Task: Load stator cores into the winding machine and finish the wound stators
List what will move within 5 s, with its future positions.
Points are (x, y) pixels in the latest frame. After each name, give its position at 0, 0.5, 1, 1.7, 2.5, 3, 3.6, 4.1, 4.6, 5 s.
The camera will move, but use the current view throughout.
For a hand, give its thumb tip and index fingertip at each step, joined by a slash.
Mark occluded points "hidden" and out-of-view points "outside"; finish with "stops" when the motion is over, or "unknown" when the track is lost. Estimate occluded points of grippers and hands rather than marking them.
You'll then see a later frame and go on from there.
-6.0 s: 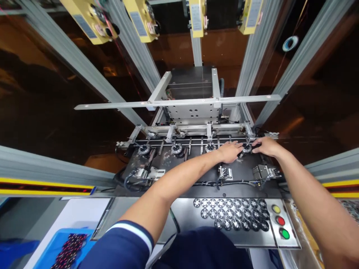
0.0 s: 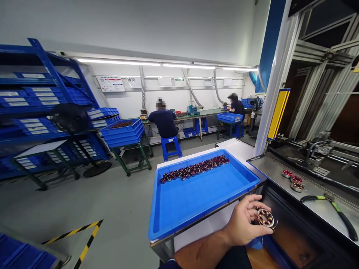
copper-wound stator: (265, 218) (330, 250) outside outside outside outside outside outside outside outside
left hand: (276, 242)/(260, 197) outside/(322, 220) outside/(335, 237) outside/(342, 238) outside outside outside outside outside outside

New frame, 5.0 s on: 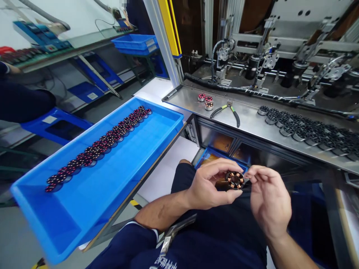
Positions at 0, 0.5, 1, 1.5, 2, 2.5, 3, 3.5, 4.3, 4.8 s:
copper-wound stator: (235, 180) (233, 180) (231, 181) (231, 184) (237, 191) (242, 185) (246, 181) (248, 177) (248, 181) (248, 182)
left hand: (243, 195)/(244, 173) (241, 196)/(242, 173) (236, 196)/(240, 175) (235, 193)/(242, 175) (245, 213)/(249, 188) (252, 205)/(251, 177) (250, 215)/(246, 166) (239, 184)/(248, 174) (245, 196)/(243, 178) (248, 200)/(246, 179)
right hand: (262, 182)/(258, 175) (246, 187)/(247, 192) (244, 191)/(246, 188) (243, 198)/(243, 200) (243, 203)/(245, 195) (251, 194)/(254, 195) (257, 186)/(256, 186) (261, 184)/(260, 186) (264, 190)/(262, 190) (253, 178)/(250, 188)

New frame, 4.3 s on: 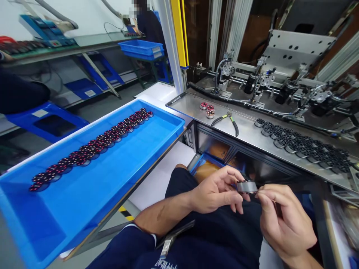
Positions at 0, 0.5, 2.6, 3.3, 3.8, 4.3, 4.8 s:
copper-wound stator: (246, 187) (246, 188) (240, 186) (240, 182) (241, 184) (237, 177) (247, 189)
left hand: (243, 200)/(241, 183) (245, 204)/(244, 185) (232, 204)/(243, 180) (224, 192)/(230, 169) (244, 200)/(242, 179) (239, 193)/(235, 171) (233, 185)/(232, 158)
right hand: (260, 196)/(259, 195) (250, 184)/(247, 193) unknown

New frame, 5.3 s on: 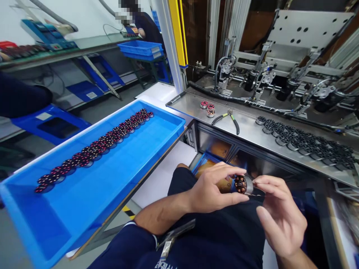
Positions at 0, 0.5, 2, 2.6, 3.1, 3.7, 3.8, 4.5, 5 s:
copper-wound stator: (243, 185) (239, 186) (215, 185) (192, 168) (194, 163) (213, 165) (214, 165) (217, 169) (215, 171)
green and black cutting pliers: (228, 119) (228, 119) (228, 119) (226, 116) (240, 205) (239, 201) (239, 197) (234, 196) (235, 198)
left hand: (250, 203)/(249, 175) (246, 209)/(245, 181) (216, 194)/(227, 181) (198, 177)/(198, 161) (198, 164)/(200, 157) (218, 175)/(217, 158) (219, 177)/(218, 158) (221, 179)/(221, 160) (219, 175)/(221, 165)
right hand: (253, 202)/(257, 188) (245, 195)/(247, 202) (238, 189)/(232, 194) (228, 112)/(231, 116) (251, 209)/(248, 201) (236, 215)/(235, 193) (236, 211)/(235, 189) (233, 208)/(229, 186) (235, 211)/(231, 189)

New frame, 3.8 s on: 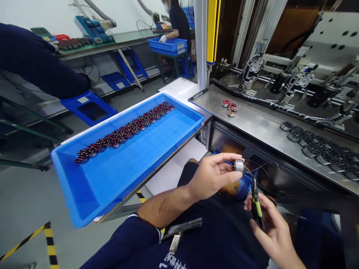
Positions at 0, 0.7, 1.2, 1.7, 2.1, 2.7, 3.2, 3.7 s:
copper-wound stator: (238, 166) (241, 170) (240, 172) (241, 175) (243, 177) (246, 182) stops
green and black cutting pliers: (256, 203) (252, 200) (252, 203) (251, 199) (253, 197) (255, 200) (268, 203) (266, 218)
left hand: (244, 179)/(242, 159) (246, 181)/(245, 162) (245, 176)/(246, 167) (244, 178)/(248, 172) (246, 180)/(250, 174) (249, 188)/(256, 180) (247, 199)/(251, 171) (242, 190)/(254, 180)
right hand: (251, 217)/(253, 194) (249, 213)/(248, 190) (249, 217)/(249, 193) (249, 211)/(251, 189) (252, 211)/(252, 190) (251, 213)/(255, 191) (265, 222)/(264, 196) (269, 253)/(260, 212)

